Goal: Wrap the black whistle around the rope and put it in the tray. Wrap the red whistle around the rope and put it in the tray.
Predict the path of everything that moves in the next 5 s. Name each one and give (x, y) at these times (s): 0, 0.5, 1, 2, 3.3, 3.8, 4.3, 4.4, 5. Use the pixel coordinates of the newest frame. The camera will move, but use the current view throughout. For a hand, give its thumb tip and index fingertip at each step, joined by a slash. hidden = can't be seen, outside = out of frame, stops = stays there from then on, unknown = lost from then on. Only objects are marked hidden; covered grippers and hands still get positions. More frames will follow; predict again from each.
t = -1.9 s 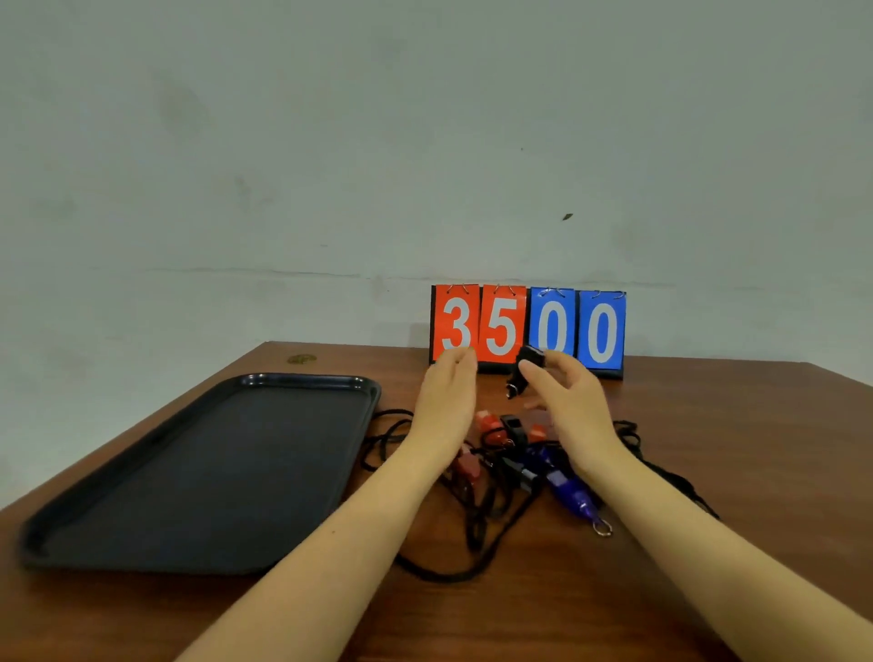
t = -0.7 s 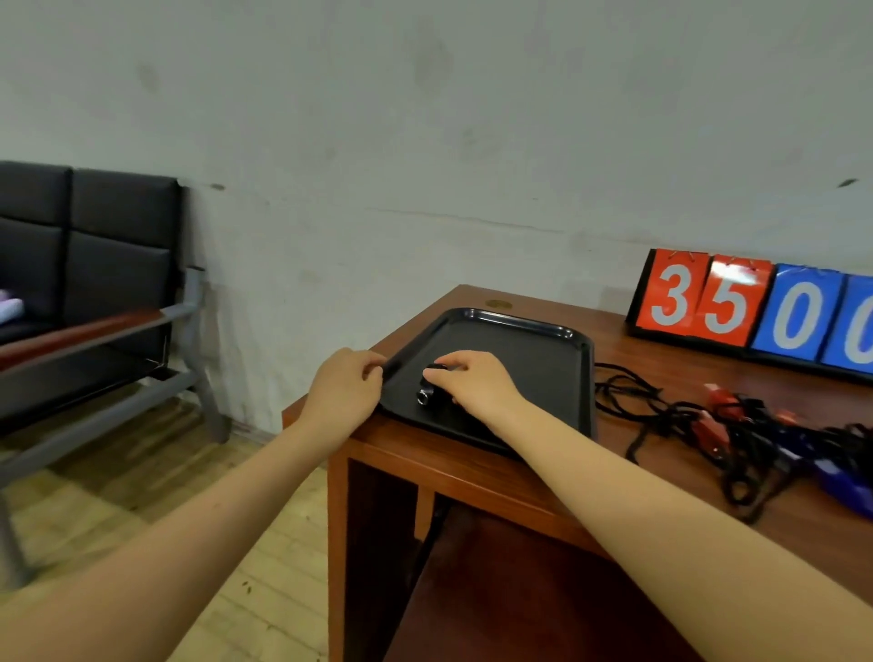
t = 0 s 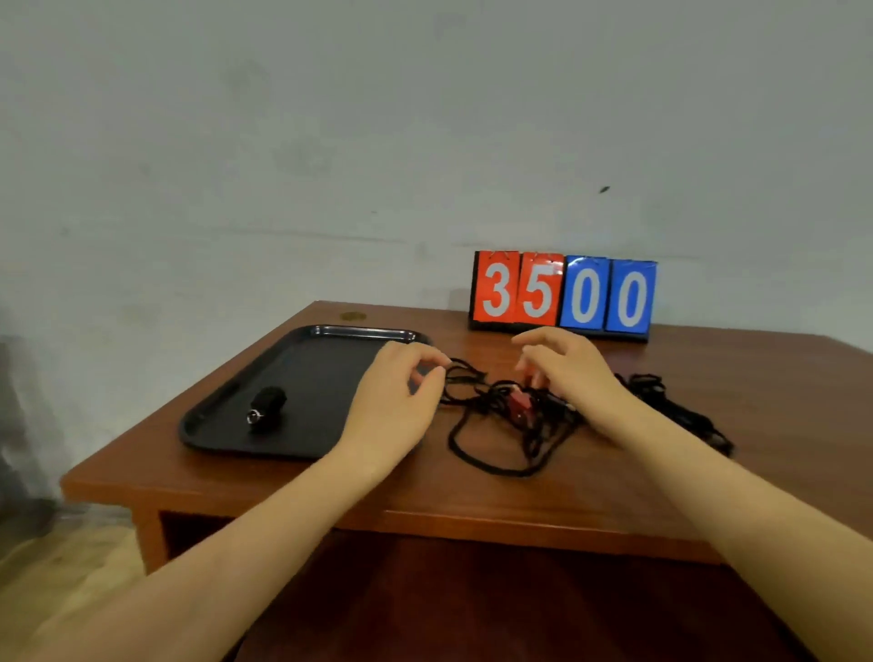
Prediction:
red whistle with black cord: (520, 404) (521, 402) (525, 346) (506, 343) (517, 379) (479, 349) (478, 362) (502, 374) (492, 371)
left hand: (433, 364)/(447, 358) (497, 349)/(503, 339) (510, 317)/(512, 319) (514, 335)/(513, 323) (528, 332)/(538, 334) (463, 310)/(483, 327) (461, 321)/(458, 313) (500, 321)/(504, 302) (497, 320)/(508, 347)
right hand: (519, 345)/(503, 340) (528, 387)/(538, 404) (532, 351)/(531, 346) (575, 333)/(557, 319) (571, 331)/(562, 345) (603, 310)/(606, 332) (589, 325)/(575, 337) (575, 333)/(566, 347) (552, 382)/(545, 360)

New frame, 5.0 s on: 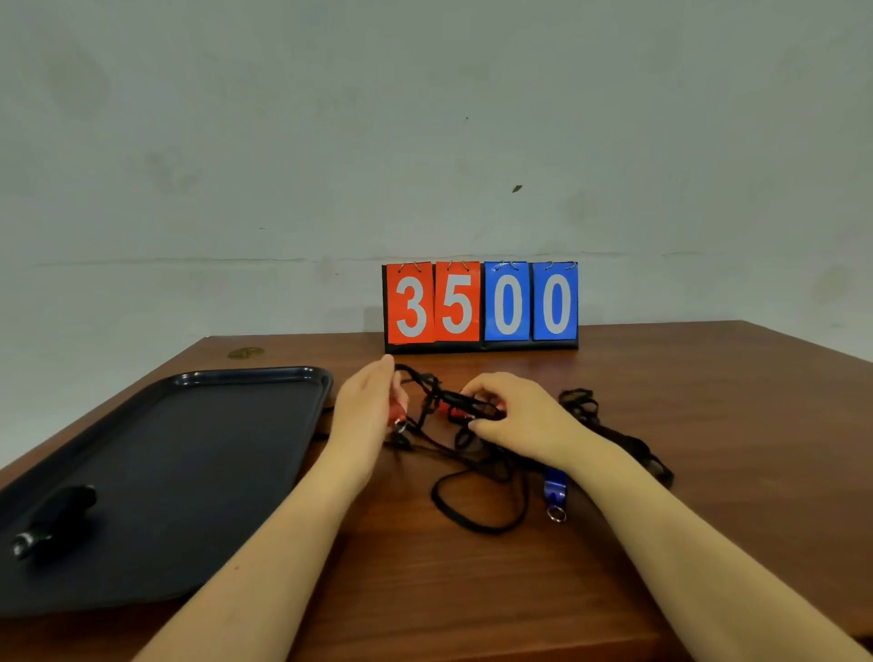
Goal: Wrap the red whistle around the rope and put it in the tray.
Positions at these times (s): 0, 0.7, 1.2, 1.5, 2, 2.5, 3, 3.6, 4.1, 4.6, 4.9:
red whistle with black cord: (396, 414) (414, 438) (374, 405) (398, 414) (365, 403) (399, 415) (426, 453) (408, 432) (417, 437) (390, 416) (374, 401)
left hand: (389, 353)/(405, 387) (421, 381)/(432, 404) (380, 359)/(393, 376) (399, 360)/(409, 390) (368, 362)/(364, 388) (406, 357)/(409, 376) (444, 396)/(460, 432) (404, 364)/(423, 395) (432, 370)/(438, 404) (385, 376)/(405, 377) (362, 361)/(381, 366)
right hand: (466, 421)/(456, 394) (496, 338)/(475, 352) (484, 355)/(481, 382) (437, 406)/(439, 379) (453, 381)/(446, 410) (469, 359)/(452, 380) (484, 349)/(465, 370) (525, 338)/(510, 359) (452, 382)/(441, 375) (528, 341)/(520, 357) (441, 394)/(431, 359)

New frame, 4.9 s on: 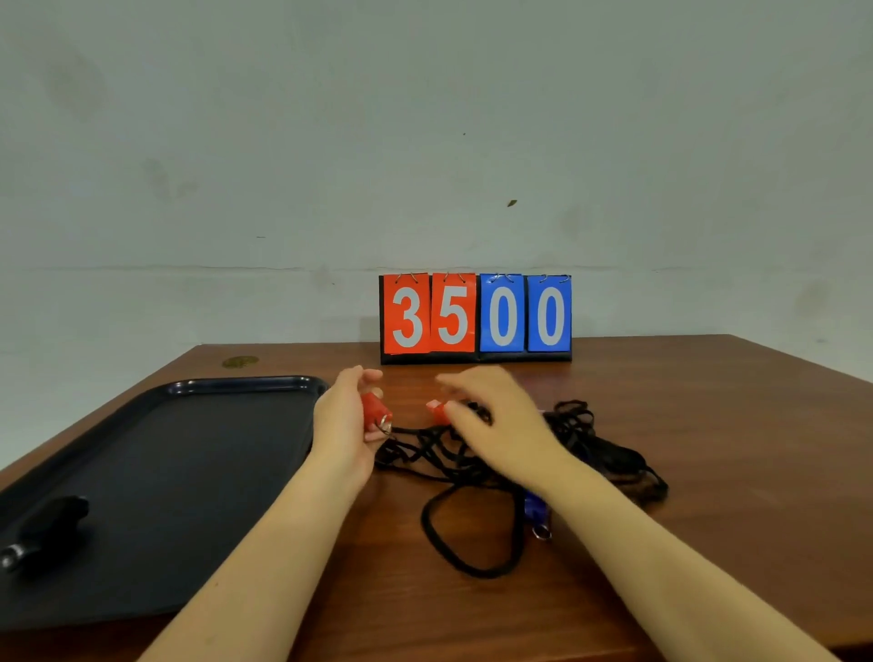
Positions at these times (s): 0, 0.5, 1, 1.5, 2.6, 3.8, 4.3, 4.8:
red whistle with black cord: (374, 411) (370, 396) (436, 416) (401, 401) (418, 381) (445, 384) (416, 388) (415, 390)
left hand: (361, 371)/(381, 376) (355, 366)/(369, 385) (440, 387)/(446, 406) (415, 374)/(426, 374) (403, 368)/(408, 361) (422, 378)/(429, 366) (404, 377)/(400, 361) (400, 388)/(400, 374)
right hand: (441, 404)/(431, 369) (428, 402)/(419, 427) (508, 356)/(519, 374) (480, 384)/(471, 382) (451, 407)/(443, 424) (437, 414)/(432, 437) (428, 423)/(415, 435) (435, 425)/(419, 431)

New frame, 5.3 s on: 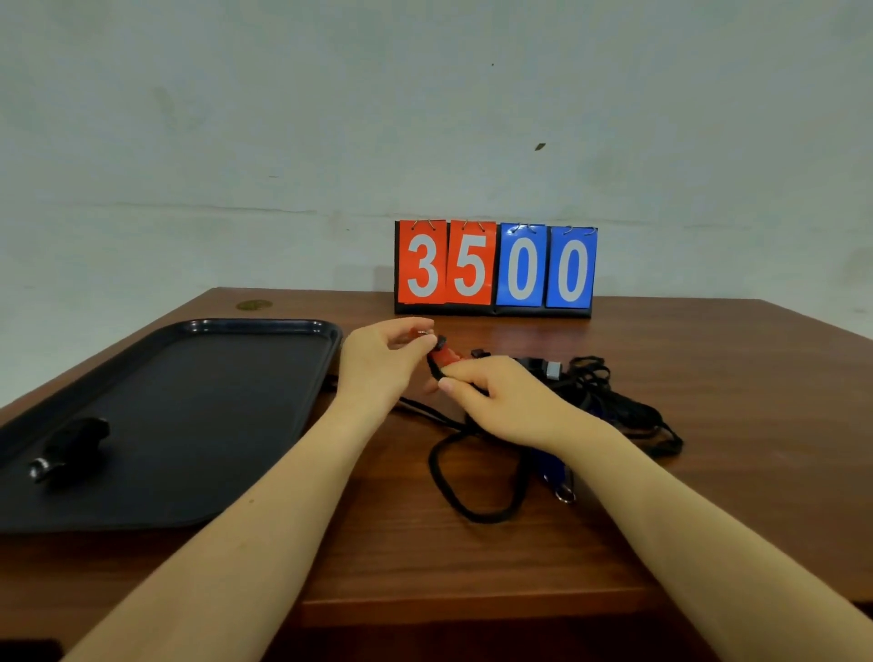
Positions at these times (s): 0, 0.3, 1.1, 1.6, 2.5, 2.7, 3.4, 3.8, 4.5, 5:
red whistle with black cord: (439, 349) (458, 362) (460, 319) (432, 347) (476, 339) (464, 318) (446, 344) (470, 364) (403, 325) (382, 327)
left hand: (427, 330)/(430, 314) (451, 346)/(459, 328) (436, 319)/(444, 301) (415, 332)/(421, 317) (455, 334)/(469, 319) (441, 319)/(453, 303) (432, 329)/(441, 315) (452, 348)/(479, 341) (409, 309)/(416, 304) (381, 314)/(377, 304)
right hand: (439, 376)/(430, 397) (476, 324)/(461, 351) (471, 328)/(455, 345) (451, 359)/(441, 375) (483, 315)/(476, 341) (471, 330)/(458, 358) (470, 333)/(464, 353) (484, 322)/(476, 350) (472, 335)/(455, 365) (502, 314)/(489, 339)

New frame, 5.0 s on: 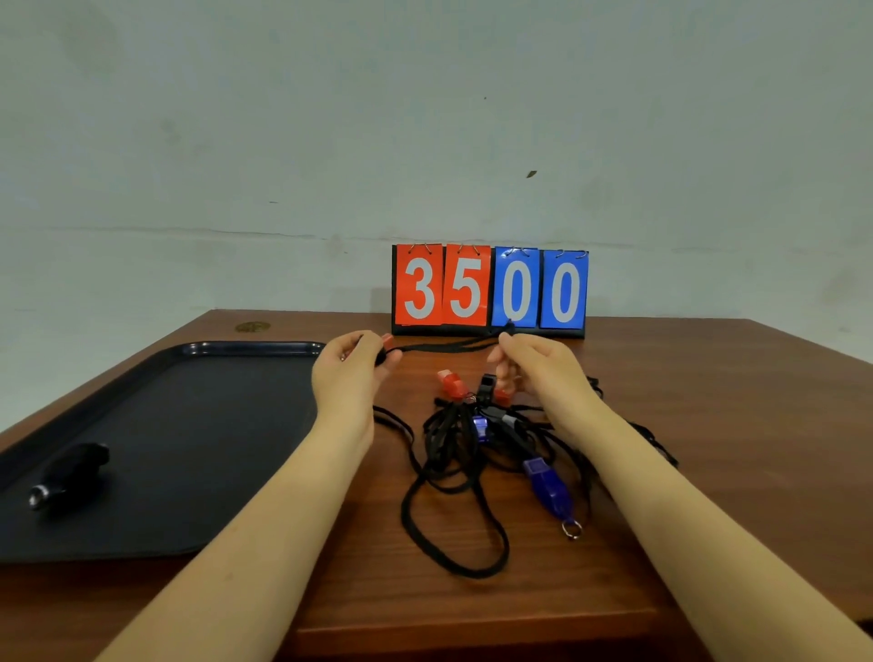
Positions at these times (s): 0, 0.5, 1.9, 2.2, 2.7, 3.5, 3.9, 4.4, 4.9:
red whistle with black cord: (381, 351) (428, 350) (444, 359) (437, 369) (464, 384) (436, 373) (432, 368) (449, 369) (448, 368)
left hand: (380, 338)/(376, 328) (425, 337)/(430, 325) (435, 345)/(457, 353) (437, 355)/(447, 354) (459, 364)/(477, 375) (438, 354)/(453, 366) (433, 358)/(449, 357) (449, 361)/(459, 360) (443, 359)/(455, 350)
right hand: (498, 337)/(486, 362) (451, 376)/(439, 365) (455, 372)/(450, 395) (452, 385)/(454, 412) (479, 345)/(472, 363) (458, 379)/(447, 383) (456, 376)/(446, 372) (466, 367)/(459, 364) (461, 371)/(455, 362)

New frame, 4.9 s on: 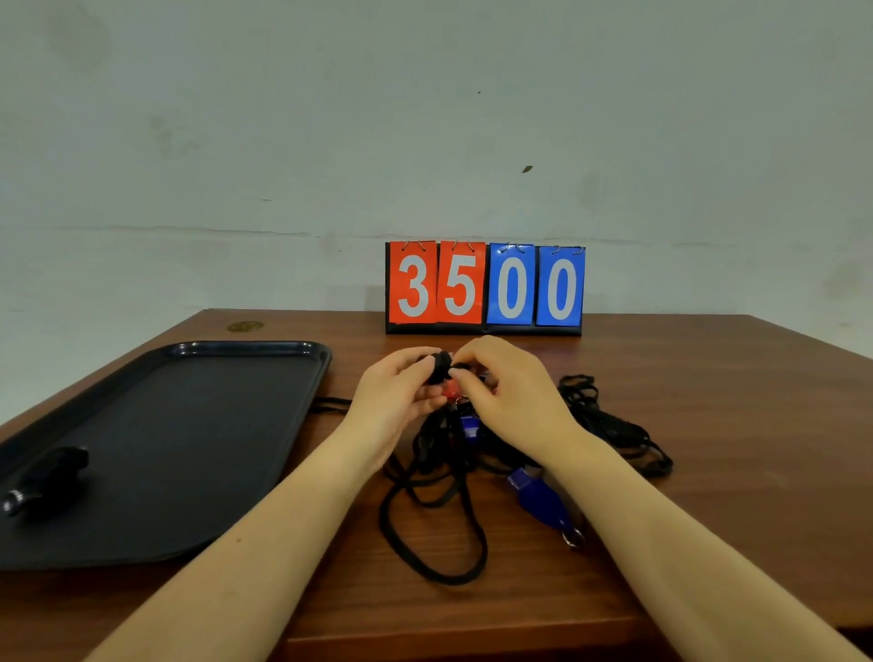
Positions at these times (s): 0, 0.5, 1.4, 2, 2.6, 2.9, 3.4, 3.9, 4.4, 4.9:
red whistle with black cord: (438, 367) (452, 372) (449, 376) (442, 379) (433, 371) (437, 377) (432, 375) (418, 378) (435, 361) (429, 358)
left hand: (432, 358)/(445, 349) (443, 361)/(460, 349) (448, 364)/(455, 350) (440, 358)/(452, 365) (427, 349)/(441, 355) (428, 353)/(444, 362) (433, 342)/(448, 360) (424, 351)/(437, 365) (449, 344)/(461, 350) (427, 337)/(456, 345)
right hand: (451, 370)/(444, 361) (463, 355)/(459, 357) (472, 362)/(459, 356) (453, 363)/(440, 366) (435, 367)/(440, 370) (448, 367)/(444, 373) (445, 361)/(438, 366) (426, 377)/(424, 372) (458, 351)/(448, 361) (463, 346)/(461, 353)

